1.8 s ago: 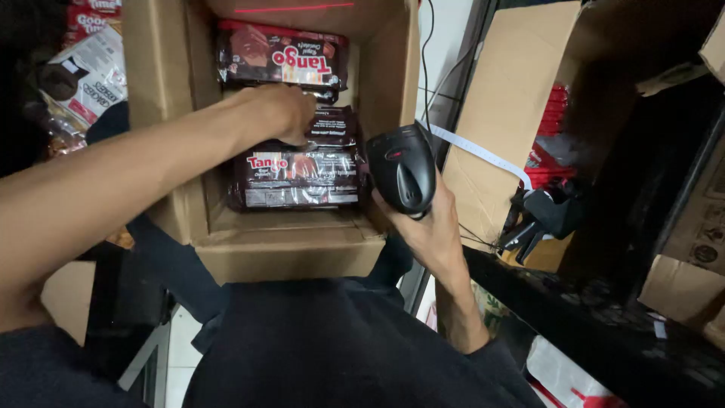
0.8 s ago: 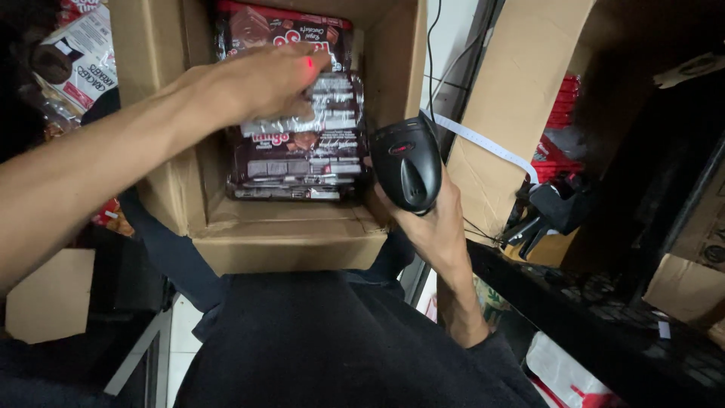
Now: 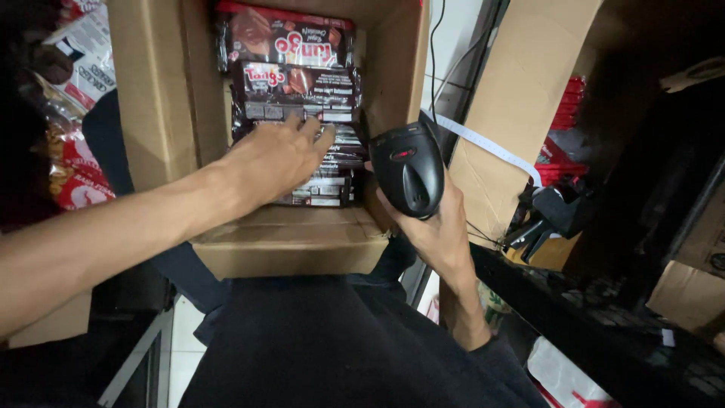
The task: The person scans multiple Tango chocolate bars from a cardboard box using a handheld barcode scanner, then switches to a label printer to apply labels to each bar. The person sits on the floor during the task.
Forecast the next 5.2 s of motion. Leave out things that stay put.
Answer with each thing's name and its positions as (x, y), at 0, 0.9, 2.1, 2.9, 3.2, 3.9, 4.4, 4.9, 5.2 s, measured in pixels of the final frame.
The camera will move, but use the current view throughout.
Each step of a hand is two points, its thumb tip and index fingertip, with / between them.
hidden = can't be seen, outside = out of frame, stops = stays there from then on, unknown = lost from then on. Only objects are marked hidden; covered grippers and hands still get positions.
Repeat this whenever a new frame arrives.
black handheld barcode scanner: (409, 168) (404, 171) (403, 167) (428, 153) (467, 107) (463, 116) (476, 103) (413, 116) (407, 100)
dark brown Tango chocolate bar: (285, 39) (285, 39) (280, 40) (316, 18) (351, 35) (357, 134) (360, 131) (301, 4) (293, 7)
dark brown Tango chocolate bar: (297, 93) (290, 94) (290, 114) stops
dark brown Tango chocolate bar: (298, 148) (291, 161) (289, 180) stops
left hand: (285, 149)/(327, 121) (293, 198)/(329, 135) (274, 85)/(300, 58) (281, 24)/outside (341, 77)/outside (377, 145)/(408, 74) (385, 125)/(385, 77) (349, 0)/outside (343, 0)/outside
right hand: (382, 197)/(392, 158) (377, 200)/(390, 162) (376, 195)/(389, 157) (412, 193)/(419, 149) (406, 145)/(426, 127) (414, 180)/(440, 115) (420, 143)/(447, 112) (406, 170)/(411, 145) (401, 156)/(405, 134)

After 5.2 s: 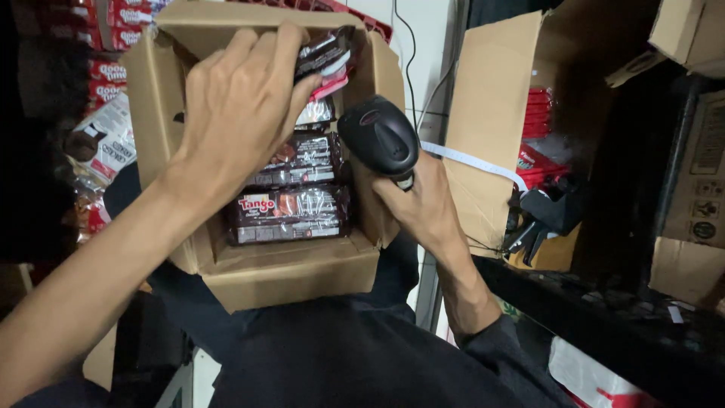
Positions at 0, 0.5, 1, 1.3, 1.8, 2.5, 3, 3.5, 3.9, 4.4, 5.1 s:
black handheld barcode scanner: (379, 137) (369, 132) (359, 135) (357, 142) (352, 146) (351, 151) (351, 151) (363, 142) stops
dark brown Tango chocolate bar: (278, 82) (274, 88) (275, 101) (274, 101) (275, 111) (270, 118) (272, 123) (280, 167) (279, 141) (274, 160) (271, 161)
left hand: (316, 71)/(289, 36) (301, 83)/(281, 53) (305, 97)/(273, 75) (302, 95)/(275, 74) (298, 96)/(283, 62) (299, 95)/(283, 72) (302, 107)/(288, 77) (312, 128)/(300, 117) (303, 128)/(287, 120) (316, 163)/(307, 146) (313, 176)/(319, 129)
right hand: (382, 183)/(383, 165) (366, 176)/(364, 153) (356, 177)/(357, 150) (354, 185)/(356, 160) (353, 186)/(357, 170) (357, 190)/(363, 177) (356, 191)/(356, 168) (357, 182)/(362, 157) (350, 182)/(366, 161) (355, 186)/(365, 164) (349, 184)/(361, 162)

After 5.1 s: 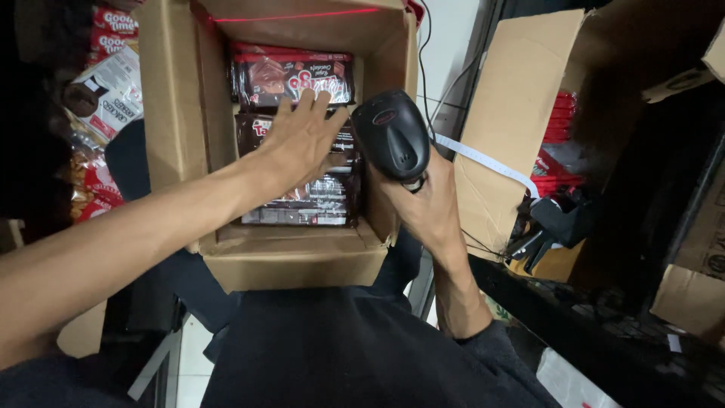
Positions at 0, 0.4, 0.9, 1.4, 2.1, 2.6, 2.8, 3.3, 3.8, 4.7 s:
black handheld barcode scanner: (391, 136) (389, 138) (409, 126) (427, 101) (415, 119) (381, 145) (390, 149) (438, 132) (432, 109) (439, 139)
dark brown Tango chocolate bar: (294, 143) (310, 142) stops
dark brown Tango chocolate bar: (291, 77) (289, 78) (286, 55) (337, 62) (317, 85) (310, 115) (308, 115) (328, 136) (333, 154) (337, 162)
left hand: (329, 160)/(340, 112) (278, 106)/(312, 61) (247, 24)/(293, 61) (342, 107)/(332, 18) (312, 126)/outside (298, 159)/(301, 72) (306, 146)/(292, 78) (320, 163)/(320, 93) (349, 172)/(336, 142) (356, 190)/(329, 138)
right hand: (370, 174)/(385, 152) (378, 179)/(384, 151) (396, 178)/(399, 153) (368, 147)/(400, 101) (372, 156)/(400, 134) (371, 165)/(384, 115) (374, 166)/(386, 120) (390, 158)/(392, 130) (384, 152)/(388, 125) (387, 187)/(396, 124)

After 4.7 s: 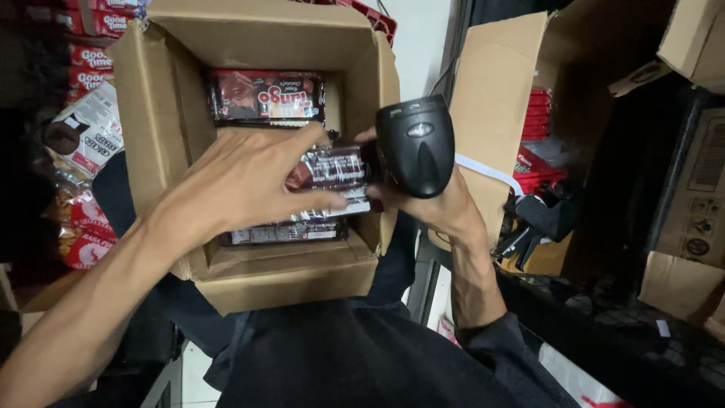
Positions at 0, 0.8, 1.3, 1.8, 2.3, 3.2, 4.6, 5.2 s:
black handheld barcode scanner: (416, 145) (363, 163) (358, 161) (359, 161) (356, 164) (362, 163) (389, 118) (389, 117)
dark brown Tango chocolate bar: (312, 181) (263, 129) (269, 129) (273, 126) (270, 131) (281, 136) (282, 163) (295, 159)
left hand: (340, 202)/(309, 152) (293, 124)/(281, 87) (294, 132)/(276, 101) (302, 127)/(279, 92) (299, 127)/(285, 96) (298, 132)/(282, 82) (292, 147)/(310, 135) (290, 109)/(325, 93)
right hand: (370, 197)/(372, 134) (365, 202)/(368, 177) (361, 201)/(368, 184) (362, 200)/(361, 168) (358, 204)/(358, 170) (360, 201)/(360, 173) (375, 170)/(386, 139) (376, 169)/(390, 140)

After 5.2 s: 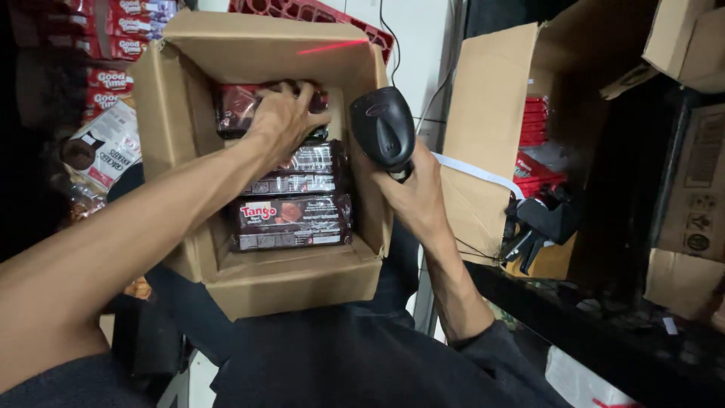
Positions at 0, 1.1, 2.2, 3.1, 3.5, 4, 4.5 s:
black handheld barcode scanner: (383, 128) (440, 123) (456, 131) (390, 144) (360, 157) stops
dark brown Tango chocolate bar: (272, 111) (319, 98) (327, 166) (283, 102) (279, 117) (279, 120) (281, 125)
left hand: (292, 126)/(325, 110) (285, 117)/(217, 73) (354, 160)/(355, 114) (299, 97)/(287, 48) (296, 106)/(287, 81) (302, 111)/(293, 93) (295, 117)/(290, 90)
right hand: (372, 178)/(384, 150) (376, 163)/(401, 103) (393, 176)/(403, 117) (395, 188)/(394, 167) (363, 197)/(368, 176) (357, 195)/(371, 186) (361, 195)/(373, 188)

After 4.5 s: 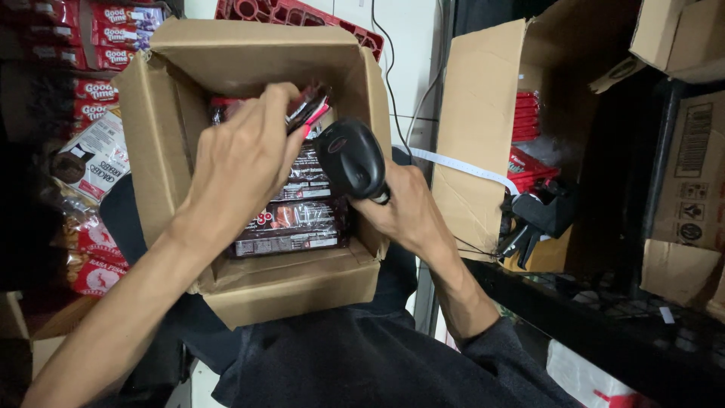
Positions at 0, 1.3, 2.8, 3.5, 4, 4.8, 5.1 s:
black handheld barcode scanner: (351, 159) (359, 156) (358, 158) (410, 127) (469, 103) (459, 110) (436, 119)
dark brown Tango chocolate bar: (274, 130) (274, 173) (281, 179) (281, 179) (281, 179) (281, 179) hidden
dark brown Tango chocolate bar: (263, 117) (263, 117) (258, 122) (310, 136) (355, 155) (345, 125) (345, 167)
left hand: (287, 122)/(282, 95) (308, 170)/(307, 144) (270, 124)/(286, 81) (316, 152)/(310, 127) (331, 161)/(344, 109) (332, 145)/(254, 37) (343, 182)/(359, 127)
right hand: (354, 198)/(367, 191) (348, 194)/(365, 177) (348, 193)/(355, 170) (368, 172)/(381, 139) (409, 141)/(417, 123) (404, 156)/(417, 133) (394, 171)/(406, 145)

